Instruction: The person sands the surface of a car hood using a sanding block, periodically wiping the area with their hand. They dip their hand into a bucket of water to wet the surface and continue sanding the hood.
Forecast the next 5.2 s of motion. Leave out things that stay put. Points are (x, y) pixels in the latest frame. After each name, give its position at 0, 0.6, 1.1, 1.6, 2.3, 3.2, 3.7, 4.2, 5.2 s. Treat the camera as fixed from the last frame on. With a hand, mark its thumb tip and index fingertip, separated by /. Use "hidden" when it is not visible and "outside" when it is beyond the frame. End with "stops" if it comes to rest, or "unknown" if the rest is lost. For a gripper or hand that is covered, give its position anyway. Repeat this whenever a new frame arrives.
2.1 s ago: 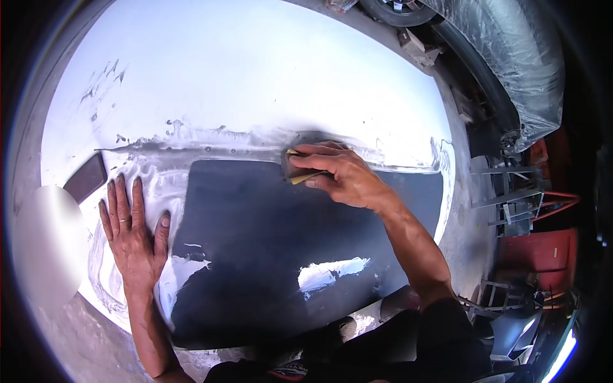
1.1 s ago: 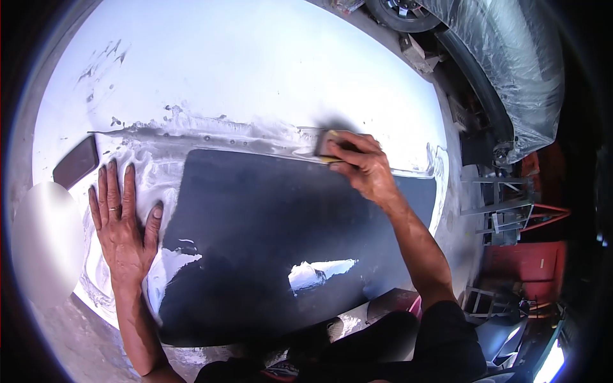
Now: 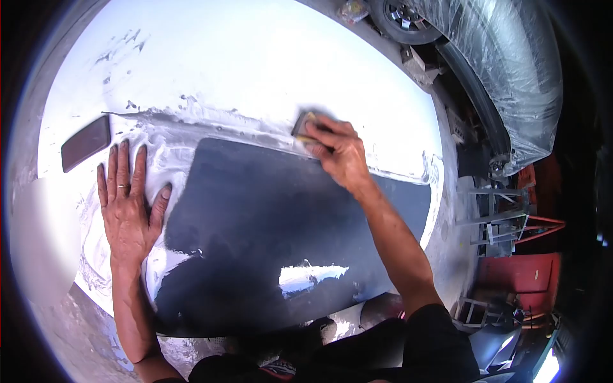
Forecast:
yellow and gray sanding block: (309, 129) (280, 129) (274, 131) (158, 122) (218, 129) (414, 192) (412, 193) (409, 199) (349, 149)
left hand: (158, 185)/(139, 147) (160, 186)/(138, 148) (160, 188)/(136, 149) (162, 189)/(134, 148) (155, 184)/(137, 147) (359, 192)/(352, 159) (307, 183)/(298, 151) (375, 198)/(376, 177) (170, 144)/(146, 114)
right hand: (307, 158)/(303, 135) (285, 144)/(281, 121) (282, 156)/(277, 131) (168, 145)/(155, 127) (216, 153)/(215, 136) (406, 197)/(415, 189) (405, 196)/(414, 190) (403, 206)/(412, 195) (350, 163)/(349, 146)

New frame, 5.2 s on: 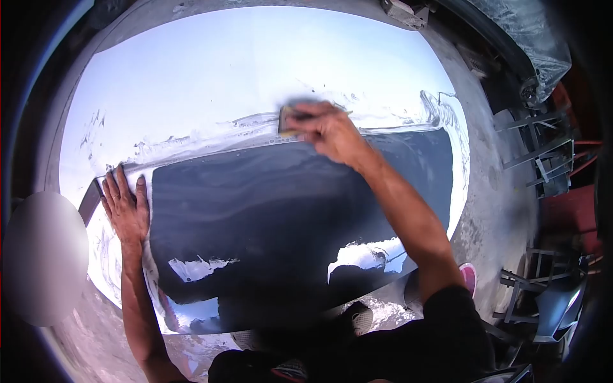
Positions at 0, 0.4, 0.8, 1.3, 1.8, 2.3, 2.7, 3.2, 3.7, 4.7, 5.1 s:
yellow and gray sanding block: (294, 121) (294, 128) (285, 117) (282, 116) (266, 120) (222, 138) (178, 184) (151, 195) (171, 200) (211, 207) (246, 203)
right hand: (304, 134)/(290, 118) (303, 140)/(288, 124) (296, 137)/(279, 119) (292, 138)/(276, 122) (276, 140)/(261, 125) (234, 154)/(217, 141) (191, 184)/(172, 175) (157, 201)/(143, 191) (166, 224)/(177, 179) (405, 173)/(420, 157) (404, 173)/(419, 158)

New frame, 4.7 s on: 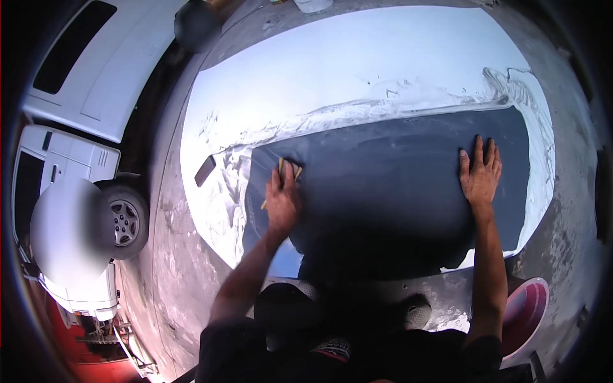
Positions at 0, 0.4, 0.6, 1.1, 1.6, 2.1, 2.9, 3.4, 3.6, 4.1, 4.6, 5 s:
yellow and gray sanding block: (287, 172) (315, 172) (275, 137) (293, 183) (267, 136) (320, 150) (312, 132) (359, 123) (359, 115) (403, 149) (336, 163) (324, 184)
left hand: (294, 182)/(288, 164) (303, 172)/(300, 153) (290, 155)/(282, 140) (289, 187)/(286, 170) (282, 145)/(274, 133) (320, 155)/(314, 139) (316, 141)/(309, 124) (376, 143)/(370, 126) (372, 128)/(366, 113) (404, 157)/(401, 141) (340, 179)/(339, 160) (328, 202)/(327, 182)

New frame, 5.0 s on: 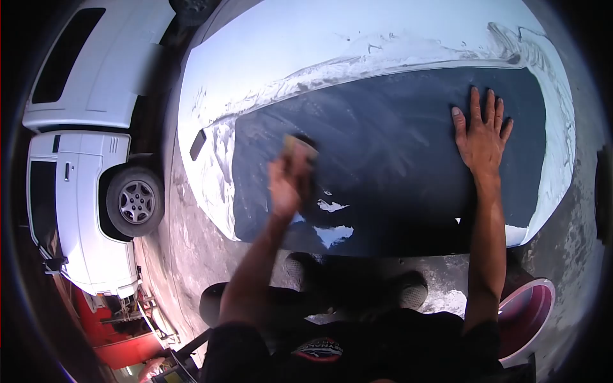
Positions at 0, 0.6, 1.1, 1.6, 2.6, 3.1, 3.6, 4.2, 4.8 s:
yellow and gray sanding block: (299, 151) (261, 123) (272, 174) (226, 134) (387, 80) (378, 74) (330, 126) (316, 93) (338, 191)
left hand: (305, 170)/(302, 150) (273, 128)/(265, 114) (281, 186)/(272, 168) (239, 135)/(230, 127) (390, 96)/(394, 73) (392, 95)/(386, 72) (338, 146)/(337, 125) (325, 108)/(319, 87) (335, 202)/(337, 185)

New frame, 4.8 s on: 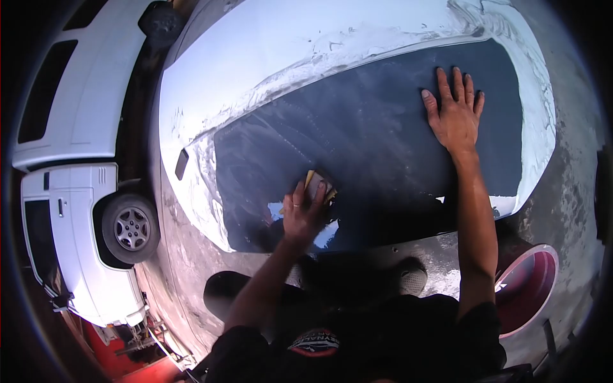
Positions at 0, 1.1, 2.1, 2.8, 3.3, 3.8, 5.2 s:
yellow and gray sanding block: (318, 189) (316, 128) (352, 65) (382, 128) (390, 145) (387, 133) (387, 133)
left hand: (317, 200)/(316, 183) (331, 148)/(325, 127) (366, 79)/(359, 56) (314, 139)/(300, 109) (293, 116)/(276, 93) (304, 122)/(296, 94) (322, 134)/(314, 100)

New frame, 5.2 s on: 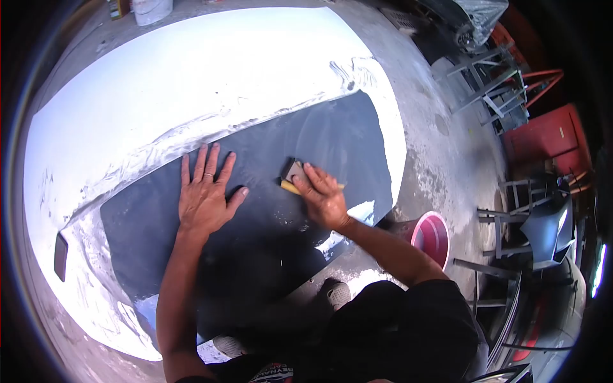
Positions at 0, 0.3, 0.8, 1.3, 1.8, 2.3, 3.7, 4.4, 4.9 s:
yellow and gray sanding block: (298, 178) (328, 164) (343, 212) (384, 162) (345, 142) (312, 128) (339, 156) (333, 108) (261, 139)
right hand: (310, 191)/(298, 175) (335, 183)/(332, 162) (351, 226)/(348, 210) (380, 176)/(385, 160) (344, 166)/(349, 141) (315, 145)/(314, 123) (343, 177)/(341, 158) (327, 128)/(331, 104) (273, 162)/(264, 136)

